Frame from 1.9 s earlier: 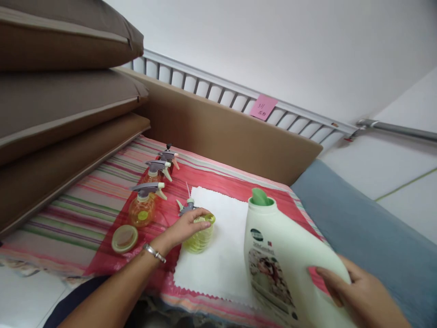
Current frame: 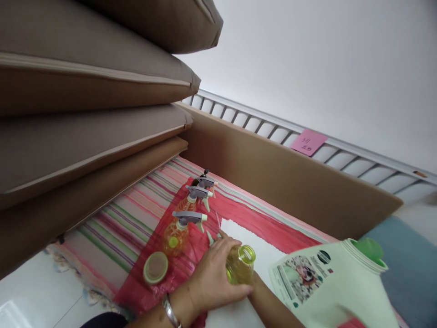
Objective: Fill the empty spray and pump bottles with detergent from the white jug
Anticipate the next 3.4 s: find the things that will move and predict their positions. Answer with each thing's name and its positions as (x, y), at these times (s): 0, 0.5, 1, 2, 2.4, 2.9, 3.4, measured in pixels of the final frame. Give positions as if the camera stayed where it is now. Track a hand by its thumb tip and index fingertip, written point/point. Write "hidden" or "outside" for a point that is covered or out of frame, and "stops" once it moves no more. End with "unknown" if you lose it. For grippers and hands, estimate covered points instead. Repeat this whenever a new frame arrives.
yellow-green spray bottle: (240, 265) (239, 269) (259, 304) (256, 306) (254, 302) (254, 305) (254, 307)
grey and green trigger spray head: hidden (273, 229) outside (291, 294) (288, 293) (291, 300) (291, 296)
left hand: (248, 289)/(243, 245) (247, 292)/(242, 247) outside/(262, 283) outside/(262, 287) outside/(261, 285) outside/(266, 287) outside/(262, 287)

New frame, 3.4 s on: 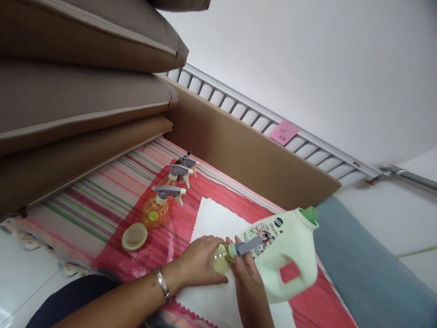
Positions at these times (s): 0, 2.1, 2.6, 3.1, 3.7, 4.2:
yellow-green spray bottle: (220, 260) (218, 261) (218, 261) (219, 274) (219, 268) (216, 268)
grey and green trigger spray head: (247, 246) (238, 258) (249, 263) (253, 271) (244, 260) (237, 255)
left hand: (225, 286)/(228, 245) (222, 286)/(226, 248) (223, 286)/(227, 246) (227, 304)/(232, 258) (227, 297)/(230, 258) (222, 295)/(226, 251)
right hand: (236, 251)/(234, 240) (233, 262)/(217, 231) (236, 241)/(230, 215) (242, 268)/(231, 246) (235, 262)/(230, 239) (235, 263)/(231, 239)

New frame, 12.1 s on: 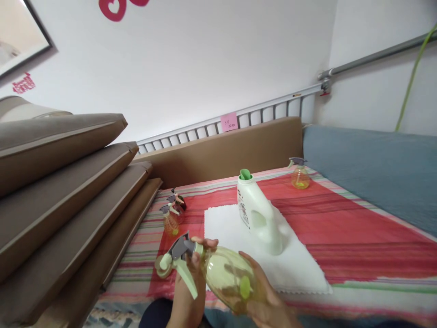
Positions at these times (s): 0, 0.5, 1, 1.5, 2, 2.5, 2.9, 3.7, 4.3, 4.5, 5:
white detergent jug: (258, 214) (258, 214) (258, 214) (258, 214) (258, 214) (258, 214) (258, 214) (255, 214) (279, 240) (288, 258) (288, 259)
yellow spray bottle with round sticker: (232, 278) (235, 286) (238, 279) (241, 283) (249, 280) (238, 264) (238, 262) (235, 255) stops
grey and pale green trigger spray head: (181, 252) (182, 257) (180, 256) (143, 261) (109, 259) (213, 249) (229, 254) (230, 256) (232, 261) (233, 262) (238, 262)
left hand: (200, 249)/(201, 243) (200, 255)/(203, 246) (200, 254)/(203, 244) (173, 239)/(175, 239) (137, 228)/(143, 231) (226, 245)/(222, 234) (234, 251)/(231, 240) (230, 257)/(230, 241) (230, 262)/(229, 243) (228, 264)/(230, 242) (230, 266)/(233, 243)
right hand: (252, 292)/(237, 255) (256, 278)/(227, 266) (255, 294)/(241, 256) (257, 284)/(245, 267) (264, 279)/(250, 268) (253, 263)/(240, 256) (247, 261)/(245, 258) (258, 215)/(263, 214) (279, 219)/(286, 219) (301, 247)/(301, 242) (300, 251)/(303, 245)

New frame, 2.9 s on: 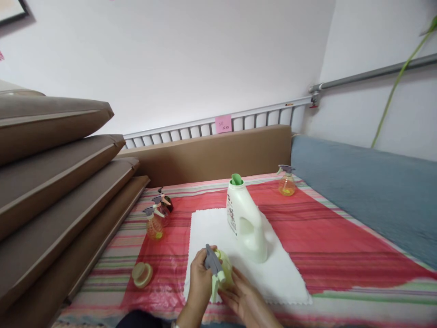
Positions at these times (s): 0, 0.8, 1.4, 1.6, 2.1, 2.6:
white detergent jug: (245, 221) (243, 221) (267, 253) (275, 274) (275, 274) (270, 275)
yellow spray bottle with round sticker: (223, 272) (220, 263) (219, 263) (219, 263) (220, 266) (221, 267)
grey and pale green trigger spray head: (213, 263) (215, 265) (216, 270) (217, 271) (222, 271) (222, 272)
left hand: (219, 260)/(217, 248) (215, 265)/(216, 248) (214, 271)/(215, 250) (212, 273)/(215, 249) stops
right hand: (231, 270)/(230, 266) (246, 222)/(250, 220) (268, 230)/(273, 229) (288, 260)/(287, 253) (286, 264)/(289, 257) (283, 266)/(284, 253)

